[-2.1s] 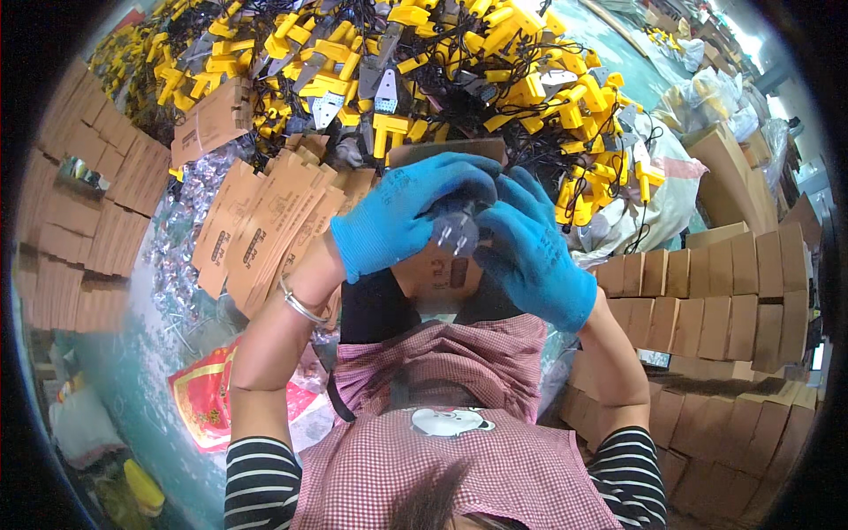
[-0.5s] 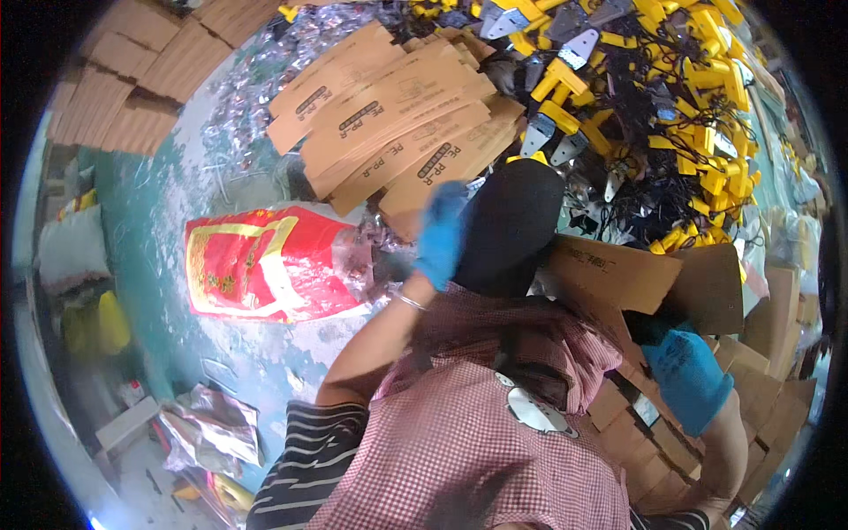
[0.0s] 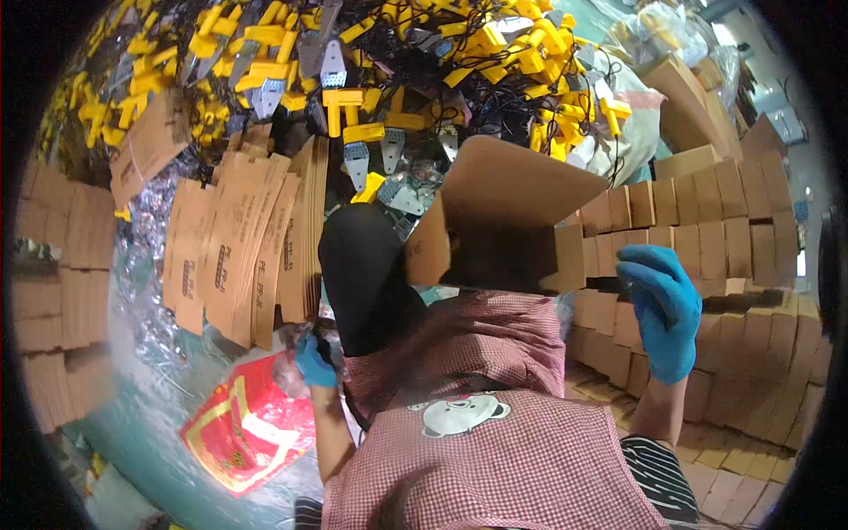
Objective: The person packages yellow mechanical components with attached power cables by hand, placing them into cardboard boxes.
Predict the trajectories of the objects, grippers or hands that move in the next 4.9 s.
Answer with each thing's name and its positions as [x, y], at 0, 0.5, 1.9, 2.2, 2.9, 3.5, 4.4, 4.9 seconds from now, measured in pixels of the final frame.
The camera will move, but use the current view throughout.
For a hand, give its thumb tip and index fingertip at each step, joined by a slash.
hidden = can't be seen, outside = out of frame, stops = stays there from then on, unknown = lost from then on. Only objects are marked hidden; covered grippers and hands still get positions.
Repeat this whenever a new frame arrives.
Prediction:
brown cardboard box: [497, 225] [496, 205] [460, 233] [490, 249] [503, 256] [500, 209] hidden hidden
small clear bag of parts: [313, 337] [505, 221] hidden hidden hidden hidden hidden hidden
left hand: [325, 339]/[322, 327] [420, 278]/[382, 215] [428, 286]/[438, 272] [483, 209]/[487, 194] [489, 229]/[497, 216] [515, 251]/[528, 160] [301, 203]/[276, 188] [269, 275]/[241, 259]
right hand: [629, 291]/[619, 268] [581, 262]/[578, 223] [512, 262]/[498, 226] [496, 317]/[505, 302] [509, 293]/[498, 283] [564, 242]/[573, 168] [819, 274]/[822, 280] [651, 185]/[649, 152]

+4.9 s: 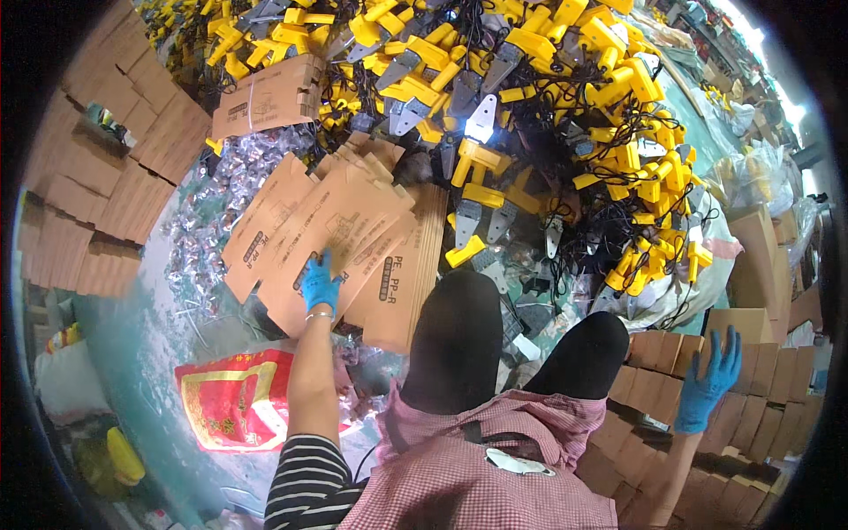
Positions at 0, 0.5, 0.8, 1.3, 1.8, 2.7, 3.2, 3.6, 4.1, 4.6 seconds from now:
brown cardboard box: [329, 242] [780, 367] [748, 497] [685, 434] [591, 410] [484, 358] [485, 377] [518, 350] [561, 338] [560, 340]
dark metal stand: hidden hidden hidden hidden hidden hidden [525, 314] [581, 326] [577, 322] hidden
left hand: [345, 277]/[326, 249] [491, 212]/[509, 171] [575, 211]/[557, 160] [553, 352]/[550, 297] [516, 422]/[544, 378] [179, 251]/[196, 225] [441, 439]/[406, 336] [439, 422]/[461, 334] [458, 378]/[493, 308] [491, 397]/[514, 316]
right hand: [707, 353]/[718, 327] [647, 209]/[650, 187] [595, 318]/[604, 277] [581, 343]/[591, 307] [585, 392]/[584, 364] [570, 391]/[579, 362] [527, 327]/[526, 324] [581, 343]/[580, 332] [569, 371]/[564, 351] [653, 234]/[652, 248]

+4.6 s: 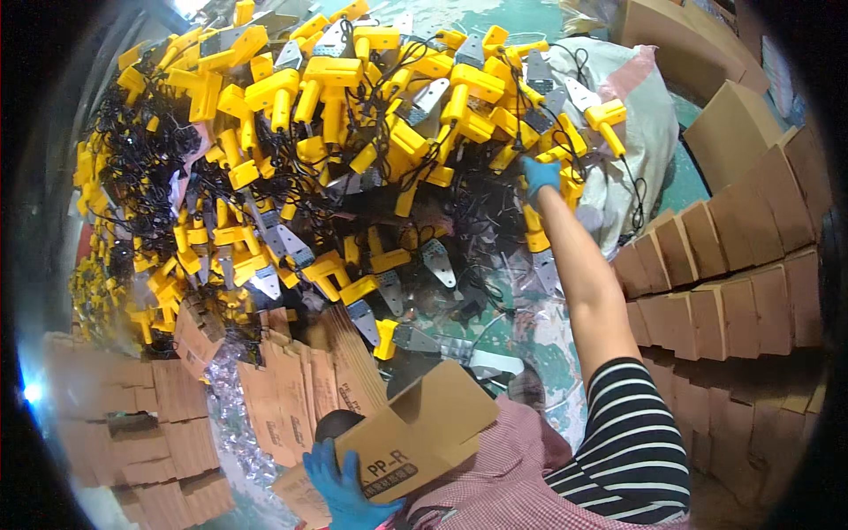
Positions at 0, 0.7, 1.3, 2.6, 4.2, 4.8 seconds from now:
brown cardboard box: [398, 444] [381, 451] [420, 458] [441, 452] [441, 440] [419, 454]
yellow pipe welder with cable: [519, 132] [592, 417] [489, 401] hidden hidden hidden
small clear bag of parts: hidden hidden hidden hidden [364, 452] [424, 480]
left hand: [409, 493]/[349, 446] [384, 490]/[355, 442] [434, 488]/[401, 436] [416, 481]/[383, 442] [365, 449]/[356, 451] [392, 490]/[353, 442]
right hand: [528, 153]/[547, 161] [669, 432]/[657, 391] [530, 395]/[524, 374] [492, 515]/[458, 518] [482, 493]/[481, 481] [470, 451]/[487, 389]

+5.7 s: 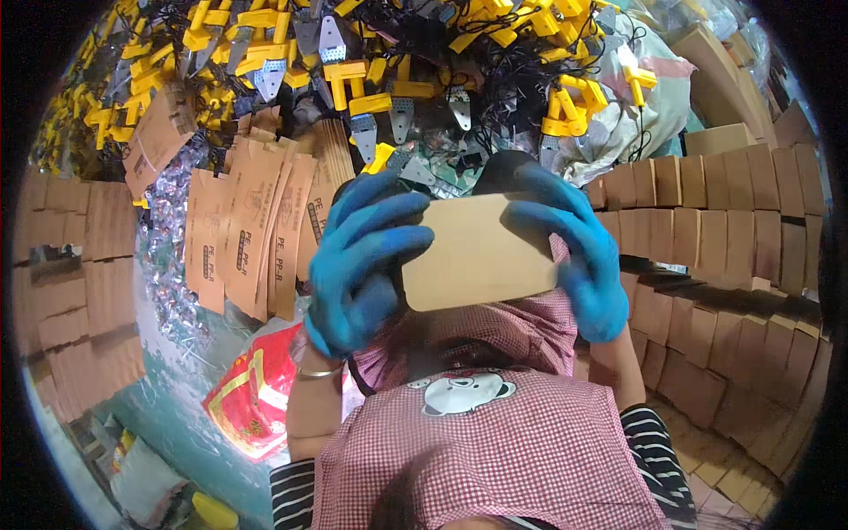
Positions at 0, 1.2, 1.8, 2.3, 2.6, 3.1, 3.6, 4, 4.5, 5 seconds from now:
brown cardboard box: [474, 252] [496, 239] [498, 252] [496, 234] [493, 196] hidden hidden hidden hidden hidden
brown cardboard box: [249, 223] [249, 223] [249, 223] [249, 223] [249, 223] [249, 223] [249, 223] [249, 220] [330, 29] [525, 225]
left hand: [409, 273]/[416, 236] [466, 213]/[467, 192] [464, 226]/[473, 209] [476, 282]/[496, 219] [484, 247]/[462, 161] [401, 177]/[363, 119] [292, 226]/[262, 215] [292, 243]/[269, 218] [296, 64]/[211, 27] [401, 224]/[391, 146]
right hand: [546, 262]/[514, 212] [499, 296]/[495, 280] [495, 297]/[491, 293] [572, 295]/[567, 265] [556, 218]/[560, 141] unknown

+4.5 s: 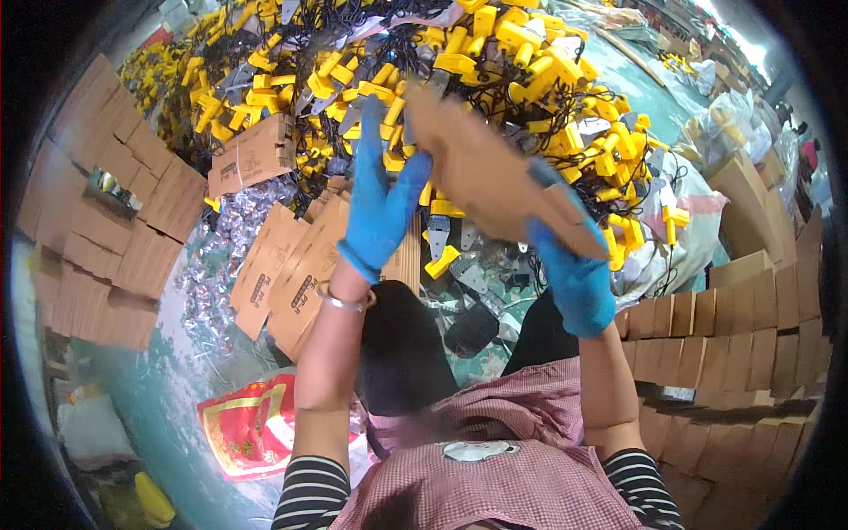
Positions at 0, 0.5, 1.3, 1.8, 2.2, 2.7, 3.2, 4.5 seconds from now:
brown cardboard box: [497, 175] [557, 312] [519, 366] [510, 373] [433, 351] [446, 339] [437, 313] [435, 319]
dark metal stand: hidden hidden hidden hidden hidden [522, 275] [537, 278] [496, 282]
left hand: [444, 173]/[390, 108] [487, 313]/[489, 256] [491, 408]/[502, 359] [478, 397]/[487, 343] [207, 293]/[231, 274] [420, 405]/[410, 320] [406, 368]/[406, 296] [424, 368]/[425, 305]
right hand: [534, 220]/[544, 181] [581, 316]/[568, 259] [542, 367]/[541, 335] [521, 364]/[525, 329] [555, 352]/[548, 325] [525, 285]/[528, 278] [562, 307]/[565, 296] [519, 320]/[509, 300]

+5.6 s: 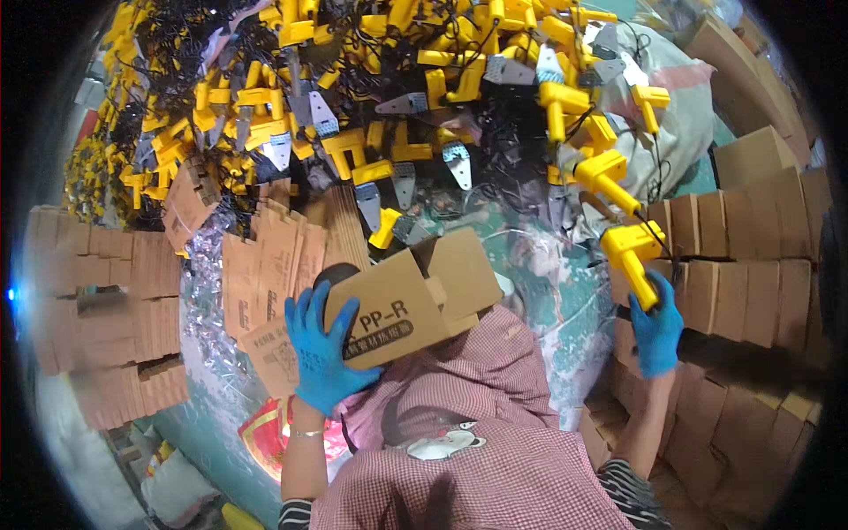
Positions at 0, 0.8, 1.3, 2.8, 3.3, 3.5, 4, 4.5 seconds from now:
brown cardboard box: [384, 311] [395, 341] [434, 347] [399, 343] [374, 347] [443, 300] [427, 325] [419, 339]
yellow pipe welder with cable: [628, 245] [594, 324] [543, 326] hidden hidden hidden hidden hidden
small clear bag of parts: hidden hidden hidden hidden hidden hidden [362, 385] [326, 365]
left hand: [380, 362]/[354, 301] [411, 390]/[400, 335] [448, 383]/[445, 321] [377, 374]/[331, 336] [408, 359]/[404, 359] [359, 357]/[357, 330] [367, 369]/[362, 367] [332, 372]/[326, 373]
right hand: [631, 293]/[648, 268] [679, 298]/[670, 306] [558, 318]/[554, 299] [471, 361]/[465, 338] [427, 395]/[387, 366] [468, 341]/[460, 331] [509, 363]/[476, 343] [451, 402]/[423, 381]

